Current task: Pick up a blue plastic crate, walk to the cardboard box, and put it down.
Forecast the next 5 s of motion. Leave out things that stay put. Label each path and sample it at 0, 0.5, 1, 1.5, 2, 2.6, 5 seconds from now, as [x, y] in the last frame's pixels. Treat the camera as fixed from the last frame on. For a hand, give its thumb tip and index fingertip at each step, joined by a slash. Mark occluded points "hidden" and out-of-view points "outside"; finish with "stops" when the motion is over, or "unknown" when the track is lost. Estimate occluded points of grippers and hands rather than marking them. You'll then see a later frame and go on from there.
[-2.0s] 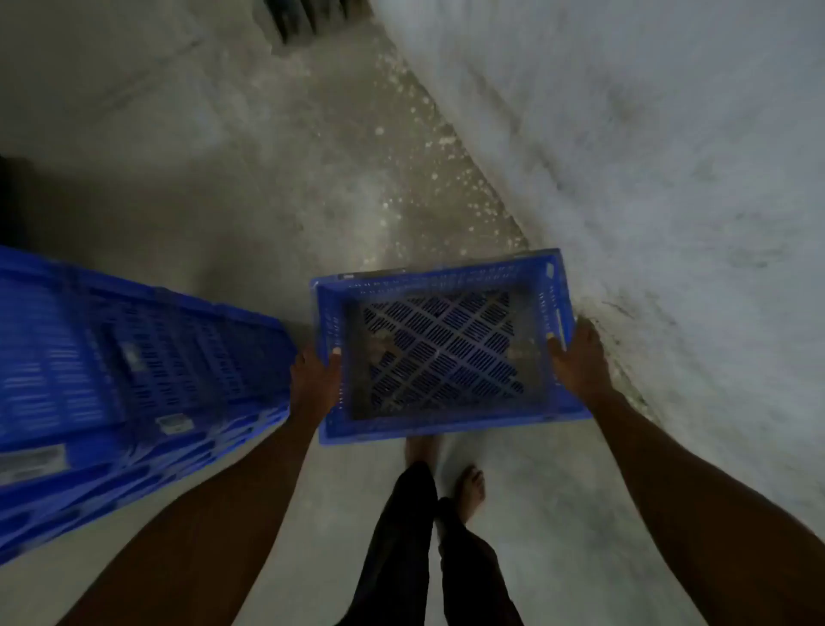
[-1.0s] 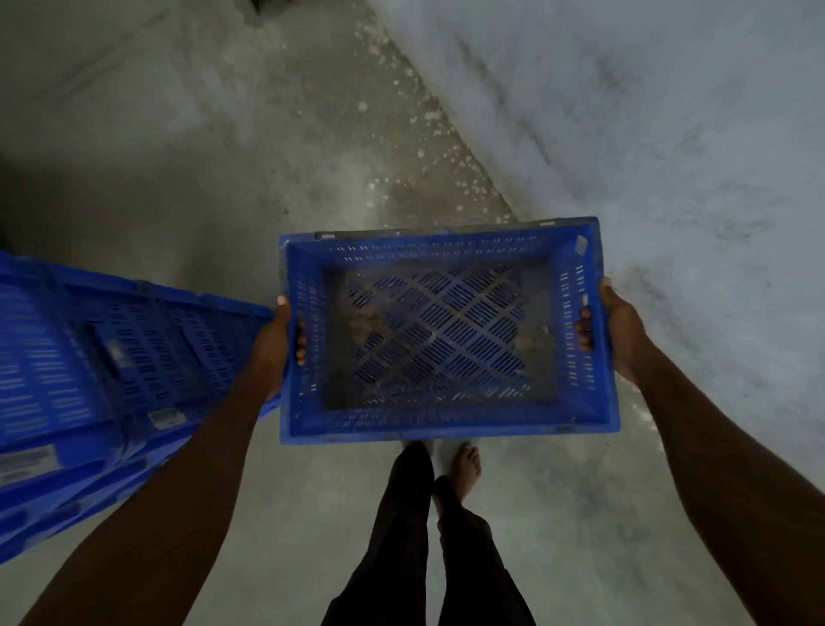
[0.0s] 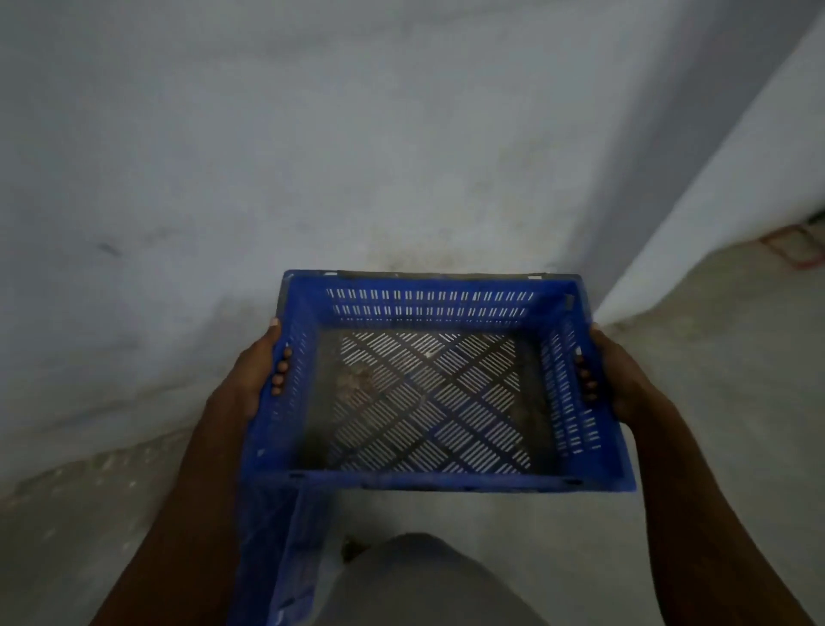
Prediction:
blue plastic crate with dirty, stained bottom: [433, 387] [816, 509] outside outside outside outside outside
left hand: [278, 316]/[290, 355] [735, 342]/[709, 381] outside outside outside outside outside
right hand: [589, 324]/[581, 364] outside outside outside unknown

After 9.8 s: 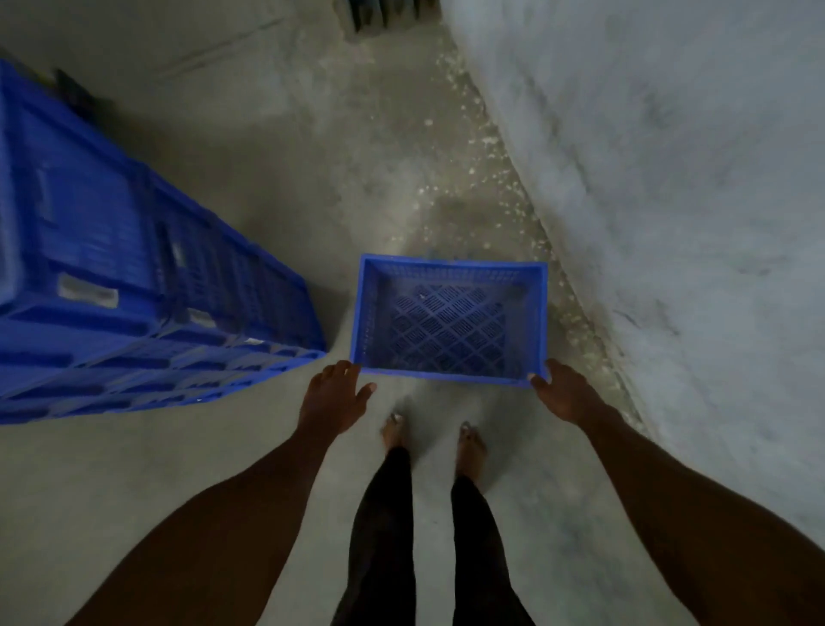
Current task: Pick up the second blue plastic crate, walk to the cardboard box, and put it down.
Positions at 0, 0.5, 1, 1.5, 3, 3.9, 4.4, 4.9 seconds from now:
clean blue perforated plastic crate: [450, 320] [452, 324] [452, 321] [458, 310] outside hidden hidden hidden
left hand: [373, 382]/[355, 367] [371, 298]/[357, 316] [357, 286]/[367, 309] [324, 236]/[326, 276] outside unknown
right hand: [532, 377]/[548, 368] [536, 302]/[534, 323] [547, 299]/[531, 321] [618, 269]/[598, 308] unknown

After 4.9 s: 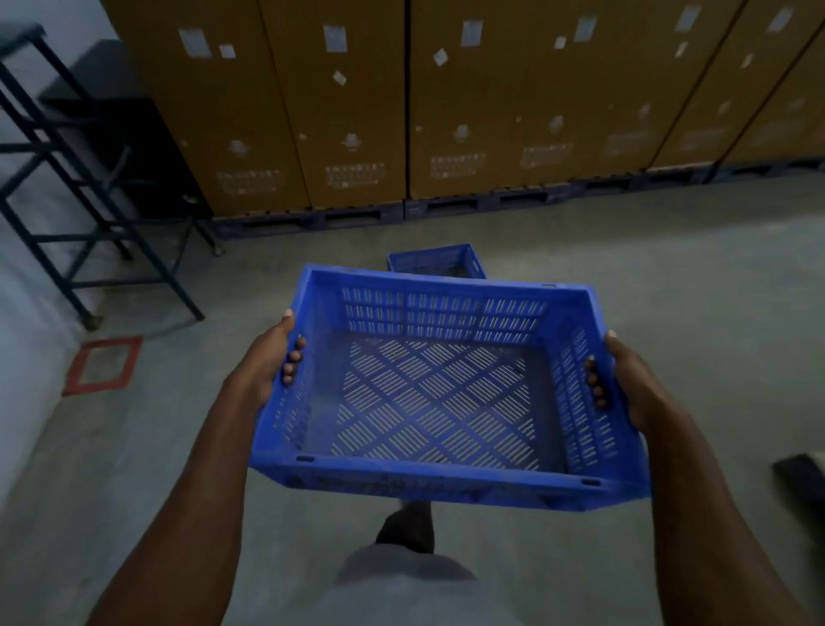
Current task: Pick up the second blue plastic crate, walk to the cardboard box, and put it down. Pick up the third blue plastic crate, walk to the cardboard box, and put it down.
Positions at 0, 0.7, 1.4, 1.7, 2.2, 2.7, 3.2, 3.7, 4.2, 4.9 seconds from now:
clean blue perforated plastic crate: [445, 390] [474, 189] [452, 205] [446, 225] [439, 237] stops
left hand: [292, 309]/[302, 345] [378, 152]/[387, 176] [385, 198]/[393, 209] [384, 223]/[393, 232] [386, 236]/[394, 245] [385, 240]/[395, 247] [387, 240]/[396, 249] [404, 220]/[394, 218] [418, 160]/[405, 159] [397, 219]/[374, 230]
right hand: [607, 332]/[591, 370] [562, 162]/[557, 183] [508, 186]/[507, 196] [490, 201]/[494, 219] [477, 215]/[480, 232] [480, 226]/[478, 234] [478, 217]/[479, 234] [474, 216]/[481, 217] [462, 154]/[467, 149] [410, 174]/[392, 175]

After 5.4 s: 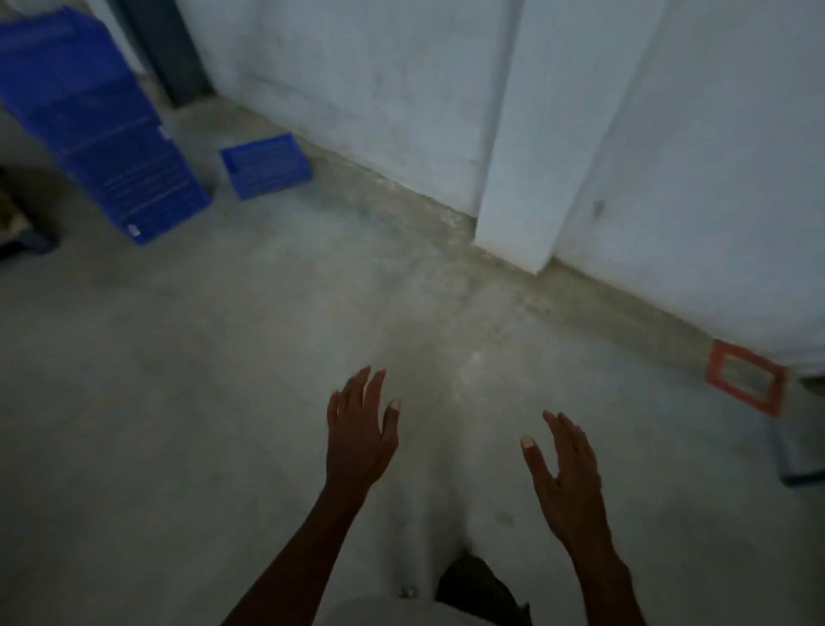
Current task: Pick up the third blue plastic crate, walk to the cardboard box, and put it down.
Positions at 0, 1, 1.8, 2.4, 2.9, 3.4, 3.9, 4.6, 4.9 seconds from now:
blue plastic crate with dark grey bottom: [266, 165] [266, 165] [266, 165] [266, 165] [266, 165] [266, 165] [270, 161] [244, 94] [230, 44]
left hand: [391, 402]/[380, 374] [234, 153]/[215, 148] [189, 62]/[176, 63] [198, 46]/[191, 48] [223, 96]/[220, 104] [232, 152]/[222, 154] [225, 156]/[232, 162] [192, 80]/[198, 87] [169, 24]/[176, 34]
right hand: [528, 443]/[548, 412] [321, 128]/[329, 131] [242, 51]/[253, 60] [240, 52]/[247, 54] [261, 92]/[268, 97] [287, 139]/[296, 137] [295, 136]/[294, 144] [276, 66]/[277, 76] [267, 13]/[266, 23]

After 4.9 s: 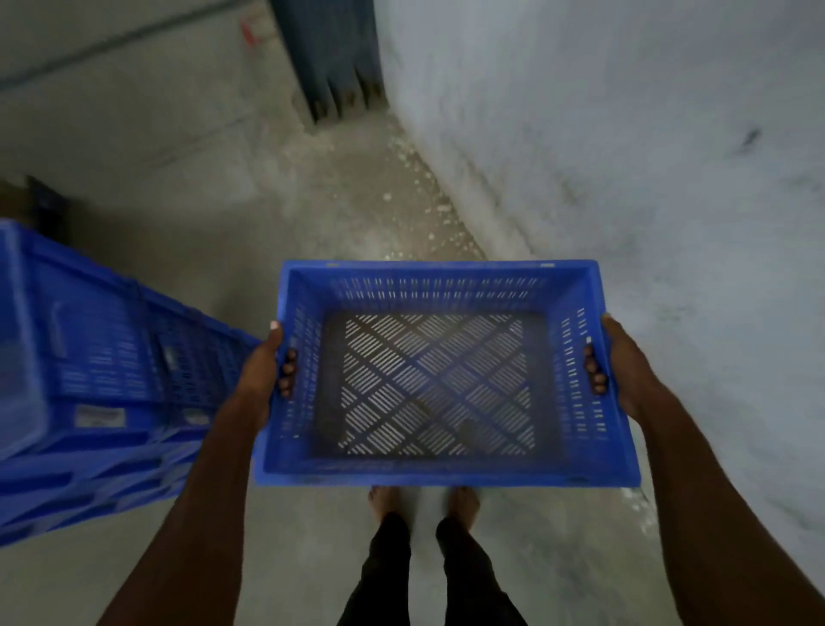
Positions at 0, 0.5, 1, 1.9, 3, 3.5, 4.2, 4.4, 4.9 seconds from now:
blue plastic crate with dark grey bottom: [442, 376] [459, 427] outside outside hidden hidden hidden hidden hidden
left hand: [279, 321]/[290, 360] [252, 298]/[261, 355] [454, 354]/[419, 401] unknown
right hand: [605, 315]/[590, 356] [748, 415]/[695, 465] outside unknown

